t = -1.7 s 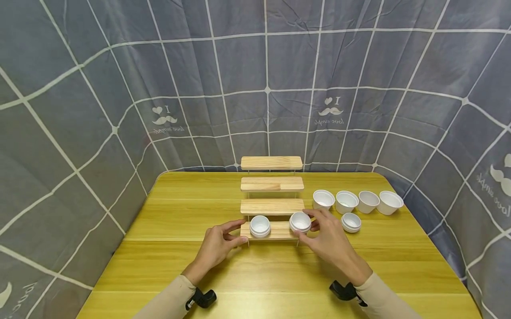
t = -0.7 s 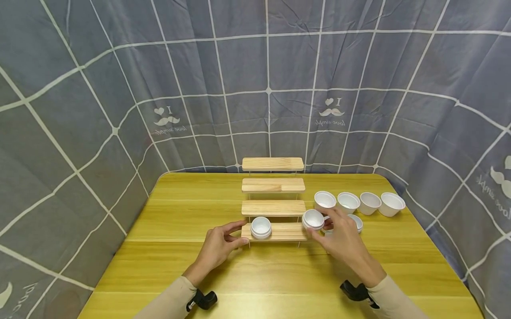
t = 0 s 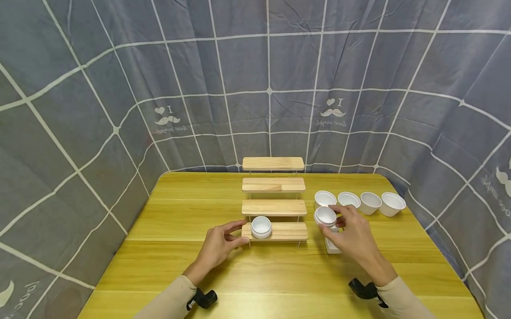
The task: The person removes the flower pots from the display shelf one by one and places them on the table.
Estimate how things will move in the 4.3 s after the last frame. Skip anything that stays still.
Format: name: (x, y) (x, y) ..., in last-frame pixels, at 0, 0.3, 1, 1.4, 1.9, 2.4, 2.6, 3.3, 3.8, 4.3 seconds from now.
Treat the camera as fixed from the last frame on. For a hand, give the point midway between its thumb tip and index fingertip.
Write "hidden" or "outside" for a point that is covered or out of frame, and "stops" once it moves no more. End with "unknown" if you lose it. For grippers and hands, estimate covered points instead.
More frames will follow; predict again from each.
small round white flower pot: (325, 217) (331, 217) (344, 215) (351, 215) (362, 214) (368, 214) (371, 216) (376, 220) stops
right hand: (323, 217) (329, 216) (341, 217) (350, 216) (360, 215) (368, 215) (370, 217) (373, 219) (374, 221) (375, 223)

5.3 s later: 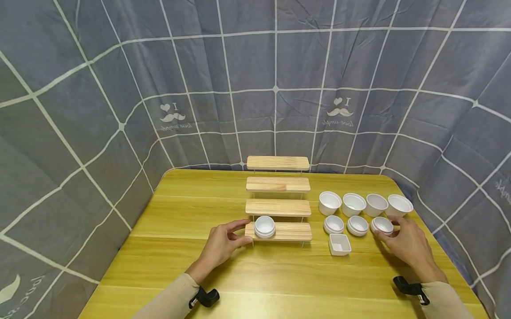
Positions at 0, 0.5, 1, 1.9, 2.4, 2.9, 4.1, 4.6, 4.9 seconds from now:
right hand: (380, 225) (382, 219) (380, 214) (358, 212) (341, 213) (328, 215) (293, 217) (281, 219) (277, 222)

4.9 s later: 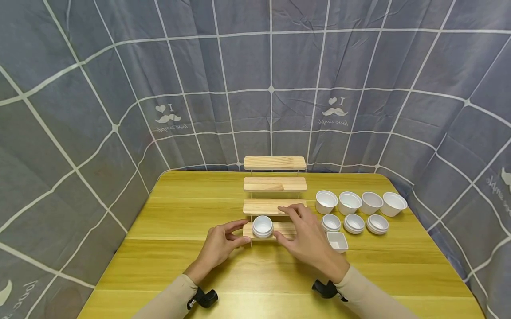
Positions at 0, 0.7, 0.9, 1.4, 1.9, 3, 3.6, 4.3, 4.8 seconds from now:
small round white flower pot: (263, 227) (263, 227) (263, 227) (263, 227) (263, 227) (264, 227) (276, 226) (300, 221) (322, 215)
right hand: (274, 221) (266, 226) (264, 226) (259, 227) (260, 228) (261, 229) (274, 228) (297, 222) (320, 217)

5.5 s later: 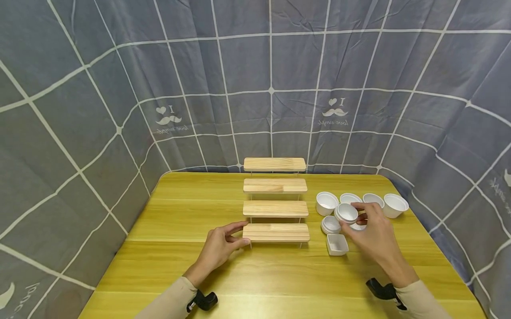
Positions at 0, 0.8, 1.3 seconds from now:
small round white flower pot: (346, 214) (391, 216) (405, 224)
right hand: (345, 216) (390, 216) (405, 221)

